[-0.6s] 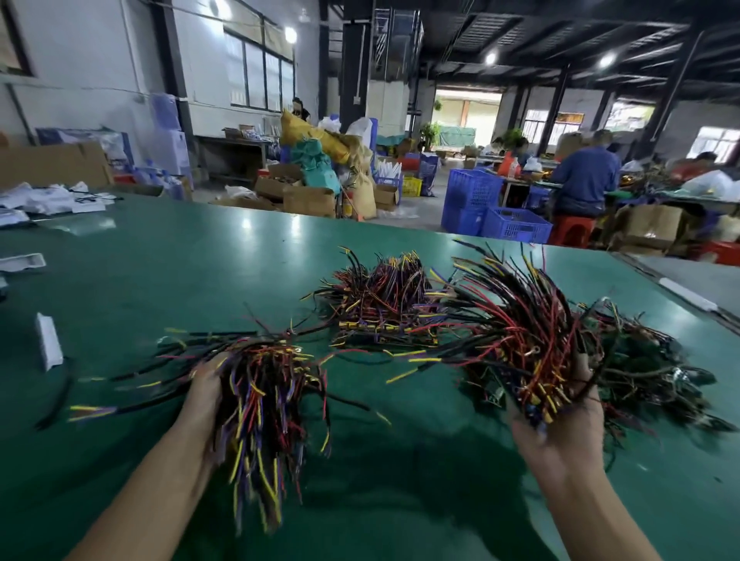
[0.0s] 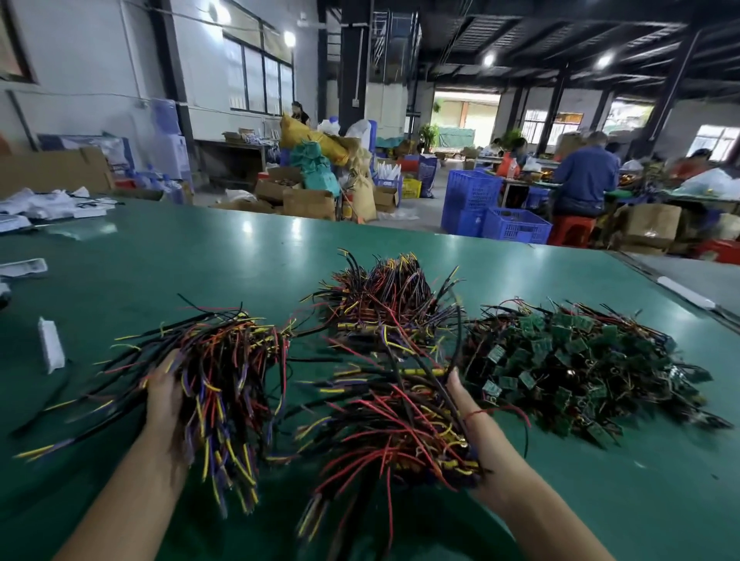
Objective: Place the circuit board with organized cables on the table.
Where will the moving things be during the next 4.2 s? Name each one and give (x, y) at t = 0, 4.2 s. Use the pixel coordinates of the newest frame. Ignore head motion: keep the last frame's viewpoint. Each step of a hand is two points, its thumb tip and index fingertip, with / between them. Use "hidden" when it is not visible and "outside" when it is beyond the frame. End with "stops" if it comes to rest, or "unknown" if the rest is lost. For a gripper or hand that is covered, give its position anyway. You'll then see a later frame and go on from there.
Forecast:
circuit board panel with colored wires: (222, 387) (248, 332)
circuit board panel with colored wires: (399, 430) (379, 453)
left hand: (181, 352)/(203, 365) (233, 339)/(258, 325)
right hand: (442, 370)/(404, 400) (450, 405)/(438, 391)

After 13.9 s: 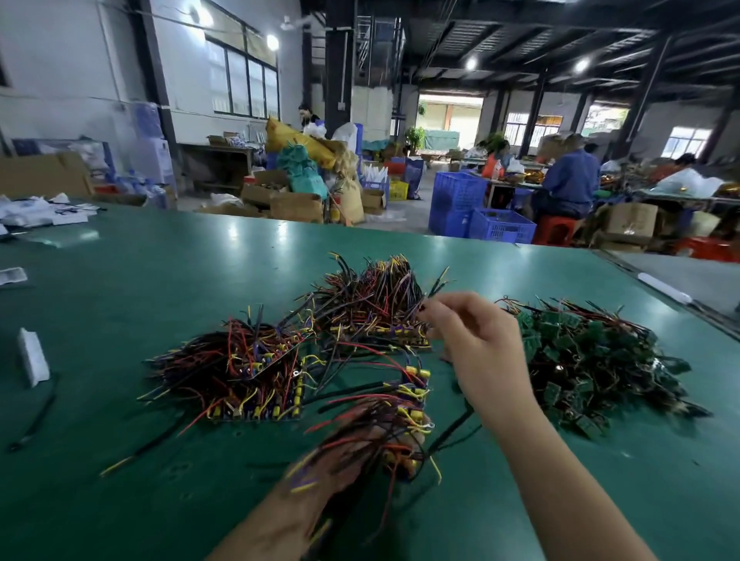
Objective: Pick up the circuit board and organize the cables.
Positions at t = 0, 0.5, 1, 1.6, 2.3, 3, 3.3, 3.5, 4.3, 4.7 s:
circuit board panel with colored wires: hidden (391, 446) (424, 400) (439, 381) (441, 398) (436, 397) (461, 383) (451, 401) (423, 450) (423, 450)
narrow wired circuit board strip: hidden hidden hidden hidden hidden hidden (407, 391) (393, 371) (414, 399) (412, 407)
right hand: (429, 303)/(422, 311) (429, 398)/(425, 424) (465, 379)/(451, 402) (480, 374)/(480, 393) (445, 396)/(435, 400) (452, 393)/(453, 399) (461, 385)/(443, 381) (443, 397)/(429, 405) (453, 383)/(433, 394) (418, 417)/(414, 396)

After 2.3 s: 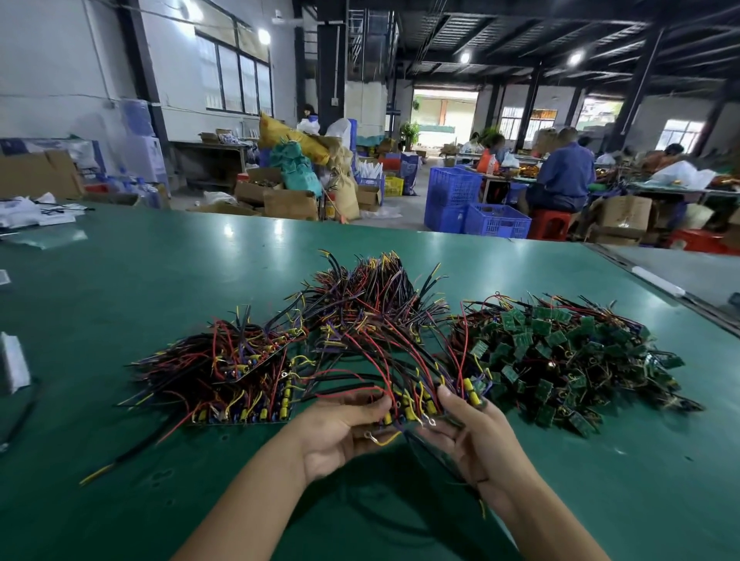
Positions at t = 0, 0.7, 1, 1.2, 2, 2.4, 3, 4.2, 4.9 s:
circuit board panel with colored wires: (428, 399) (422, 399) (447, 384) (438, 402) (411, 452) stops
narrow wired circuit board strip: hidden hidden (392, 393) (377, 373) (400, 400) (400, 408) (407, 413) (395, 405) (349, 401)
small green circuit board with wires: hidden hidden hidden hidden hidden hidden hidden (451, 395) (519, 369)
left hand: (395, 415)/(395, 410) (389, 412)/(394, 404) (396, 406)/(388, 402) (370, 403)/(364, 388) (399, 410)/(399, 398) (406, 413)/(399, 398) (412, 414)/(413, 404) (409, 421)/(401, 404) (356, 387)/(341, 391)
right hand: (434, 396)/(425, 400) (441, 393)/(442, 399) (450, 385)/(432, 381) (431, 397)/(418, 405) (441, 383)/(421, 394) (407, 418)/(403, 397) (417, 403)/(413, 416) (449, 396)/(437, 403) (515, 365)/(499, 350)

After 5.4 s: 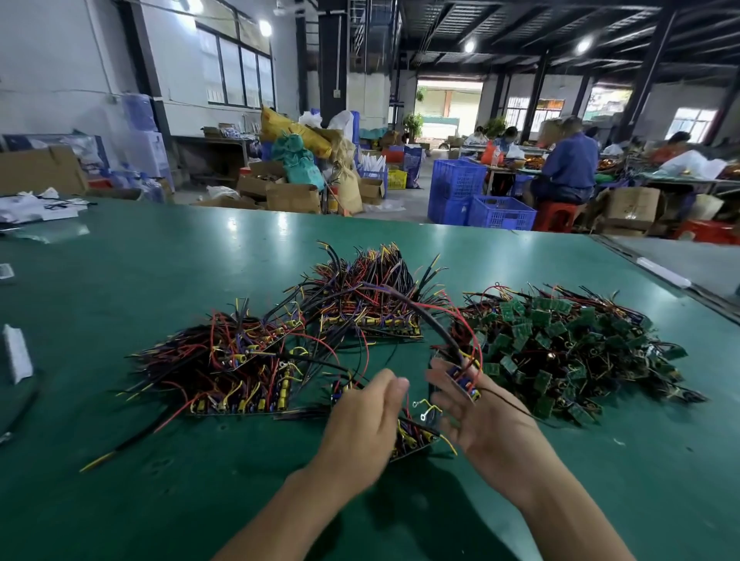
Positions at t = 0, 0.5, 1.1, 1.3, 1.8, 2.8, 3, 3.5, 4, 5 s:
small green circuit board with wires: (466, 378) (440, 399) (413, 380) (426, 380) (427, 384) (430, 380) (431, 377) (439, 381) (440, 369) (506, 364)
small green circuit board with wires: hidden hidden hidden hidden hidden (412, 380) (413, 377) (408, 382) (390, 367) (362, 356)
left hand: (406, 380)/(401, 412) (449, 407)/(443, 378) (402, 382)/(410, 352) (425, 392)/(422, 365) (415, 397)/(419, 376) (420, 387)/(422, 365) (420, 390)/(422, 364) (412, 390)/(418, 363) (400, 374)/(401, 361) (371, 371)/(352, 353)
right hand: (458, 368)/(429, 369) (427, 387)/(397, 376) (415, 399)/(418, 378) (423, 389)/(417, 376) (418, 399)/(418, 386) (421, 392)/(432, 400) (423, 394)/(425, 387) (438, 393)/(424, 370) (447, 378)/(439, 363) (516, 359)/(506, 359)

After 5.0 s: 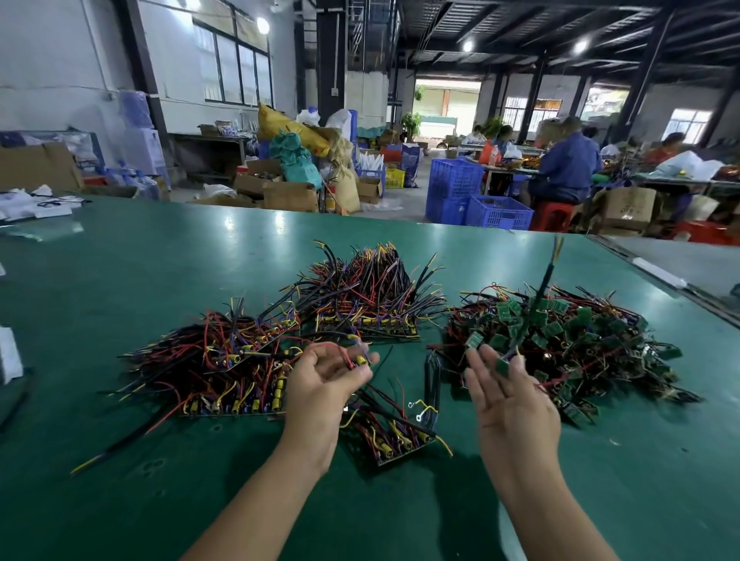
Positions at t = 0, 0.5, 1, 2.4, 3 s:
small green circuit board with wires: (357, 356) (393, 392) (401, 400) (420, 406) (413, 408)
left hand: (367, 372)/(348, 353) (402, 398)/(402, 372) (414, 394)/(411, 375) (423, 403)/(440, 376) (430, 403)/(401, 347)
right hand: (513, 359)/(502, 360) (413, 391)/(406, 380) (418, 430)/(417, 426) (402, 416)/(414, 419) (407, 440)/(400, 442)

